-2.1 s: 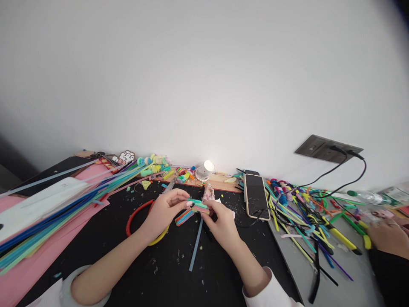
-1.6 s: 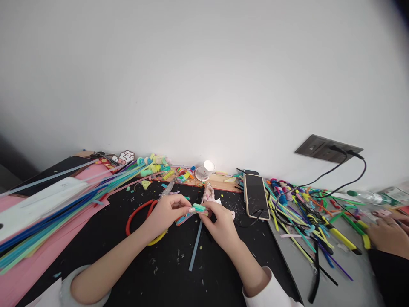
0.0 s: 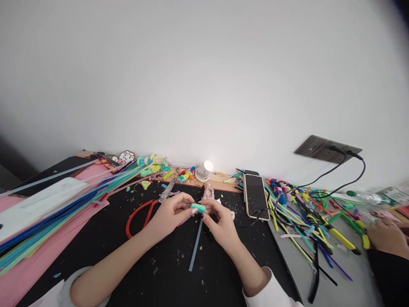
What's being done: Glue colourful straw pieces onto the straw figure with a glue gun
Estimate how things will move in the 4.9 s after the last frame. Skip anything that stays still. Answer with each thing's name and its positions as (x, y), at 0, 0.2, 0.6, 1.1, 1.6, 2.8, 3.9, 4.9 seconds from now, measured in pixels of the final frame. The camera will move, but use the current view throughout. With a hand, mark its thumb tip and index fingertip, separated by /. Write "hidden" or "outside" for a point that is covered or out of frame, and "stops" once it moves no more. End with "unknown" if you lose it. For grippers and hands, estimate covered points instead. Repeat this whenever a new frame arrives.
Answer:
green and yellow striped straw figure: (199, 207) (199, 207) (200, 207) (201, 207) (201, 206) (199, 208) (180, 183) (177, 184)
pink glue gun: (209, 194) (209, 194) (209, 194) (209, 194) (209, 194) (209, 194) (207, 200) (214, 201)
left hand: (198, 209)/(194, 205) (197, 210)/(196, 205) (194, 209)/(196, 212) (193, 207)/(197, 212) (198, 210)/(196, 201) (194, 210)/(198, 208) (179, 186)/(175, 185) (173, 182)/(173, 184)
right hand: (201, 213)/(198, 205) (203, 208)/(199, 206) (203, 207)/(199, 208) (203, 206)/(200, 208) (204, 206)/(202, 205) (201, 211)/(202, 206) (214, 207)/(212, 191) (210, 207)/(209, 207)

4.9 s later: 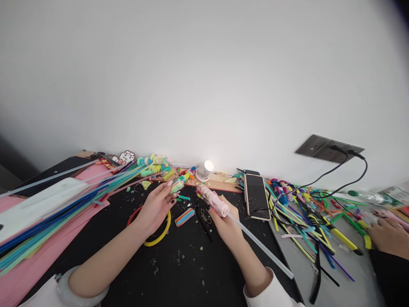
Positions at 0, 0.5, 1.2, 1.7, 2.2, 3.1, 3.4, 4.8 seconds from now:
green and yellow striped straw figure: (178, 184) (177, 182) (185, 190) (186, 193) (185, 192) (185, 192) (186, 194) (184, 191)
pink glue gun: (214, 201) (216, 201) (210, 206) (211, 205) (208, 207) (208, 208) (213, 203) (210, 205)
left hand: (173, 182)/(173, 184) (177, 185)/(175, 183) (185, 189)/(185, 191) (186, 192)/(184, 193) (185, 191)/(182, 194) (186, 192)/(182, 195) (186, 193)/(184, 196) (185, 191)/(181, 195)
right hand: (211, 207)/(209, 207) (210, 207)/(207, 205) (206, 212)/(207, 217) (208, 210)/(208, 215) (207, 213)/(208, 218) (206, 214)/(208, 219) (209, 209)/(208, 212) (206, 212)/(204, 215)

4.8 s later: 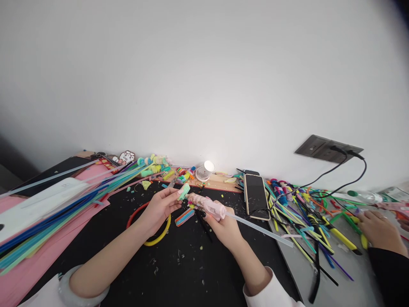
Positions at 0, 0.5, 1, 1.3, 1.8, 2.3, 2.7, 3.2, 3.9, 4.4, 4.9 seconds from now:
right hand: (205, 212)/(204, 215) (206, 211)/(202, 211) (206, 212)/(204, 215) (207, 210)/(203, 210) (206, 212)/(204, 215) (206, 211)/(203, 213) (208, 209)/(203, 207) (209, 208)/(203, 202) (206, 211)/(200, 209) (206, 210)/(200, 209) (208, 209)/(201, 202)

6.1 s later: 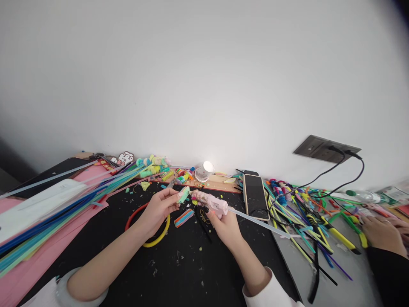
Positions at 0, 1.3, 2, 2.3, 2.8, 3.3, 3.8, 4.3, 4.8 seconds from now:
green and yellow striped straw figure: (183, 194) (184, 194) (184, 194) (178, 187) (166, 181) (173, 183) (174, 183) (183, 190) (188, 196)
pink glue gun: (212, 203) (209, 205) (211, 202) (217, 199) (206, 202) (206, 196) stops
short teal straw piece: hidden hidden hidden (183, 198) (183, 198) (183, 198) (182, 202) (196, 197) (198, 201)
left hand: (184, 192)/(180, 198) (185, 193)/(180, 199) (185, 193)/(178, 200) (178, 186)/(174, 193) (169, 179)/(164, 183) (175, 182)/(171, 185) (176, 183)/(172, 186) (185, 189)/(182, 192) (190, 194)/(188, 196)
right hand: (207, 209)/(200, 198) (205, 212)/(197, 206) (207, 209)/(200, 198) (214, 204)/(211, 200) (217, 211)/(214, 196) (185, 217)/(183, 204) (183, 215)/(180, 208) (202, 203)/(195, 206) (208, 206)/(199, 205)

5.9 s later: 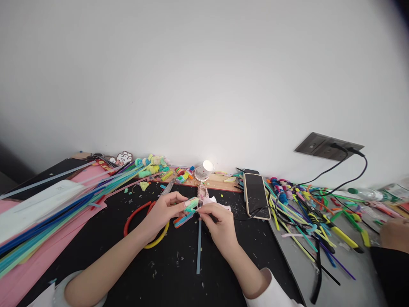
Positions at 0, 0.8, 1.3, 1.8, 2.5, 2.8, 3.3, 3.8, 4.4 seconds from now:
green and yellow striped straw figure: (192, 205) (193, 206) (193, 207) (193, 207) (195, 206) (195, 206) (195, 206) (194, 206) (181, 188)
left hand: (193, 201)/(189, 205) (193, 204)/(190, 205) (193, 205)/(188, 204) (194, 206)/(188, 206) (195, 207)/(192, 203) (195, 212)/(193, 203) (195, 213)/(194, 204) (195, 212)/(194, 204) (180, 191)/(178, 189)
right hand: (202, 210)/(196, 214) (201, 212)/(197, 216) (202, 212)/(200, 215) (202, 212)/(201, 217) (202, 212)/(198, 201) (202, 212)/(198, 200) (201, 212)/(197, 202) (202, 213)/(196, 203) (216, 213)/(214, 196)

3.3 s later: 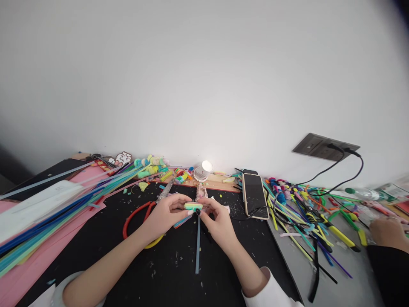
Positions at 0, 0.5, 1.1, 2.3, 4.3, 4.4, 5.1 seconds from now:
green and yellow striped straw figure: (194, 206) (193, 206) (181, 188) (179, 188) (181, 193) stops
pink glue gun: (203, 194) (203, 194) (205, 203) (207, 199) (211, 199) stops
black pipe cleaner: hidden hidden (206, 230) (222, 205) (228, 232) (228, 231) (213, 252)
left hand: (194, 212)/(193, 204) (194, 212)/(193, 204) (180, 191)/(177, 189) (176, 190)/(178, 181) (180, 193)/(181, 185) stops
right hand: (200, 212)/(196, 202) (201, 213)/(195, 203) (215, 213)/(213, 196) (205, 205)/(202, 206) (206, 204)/(204, 203) stops

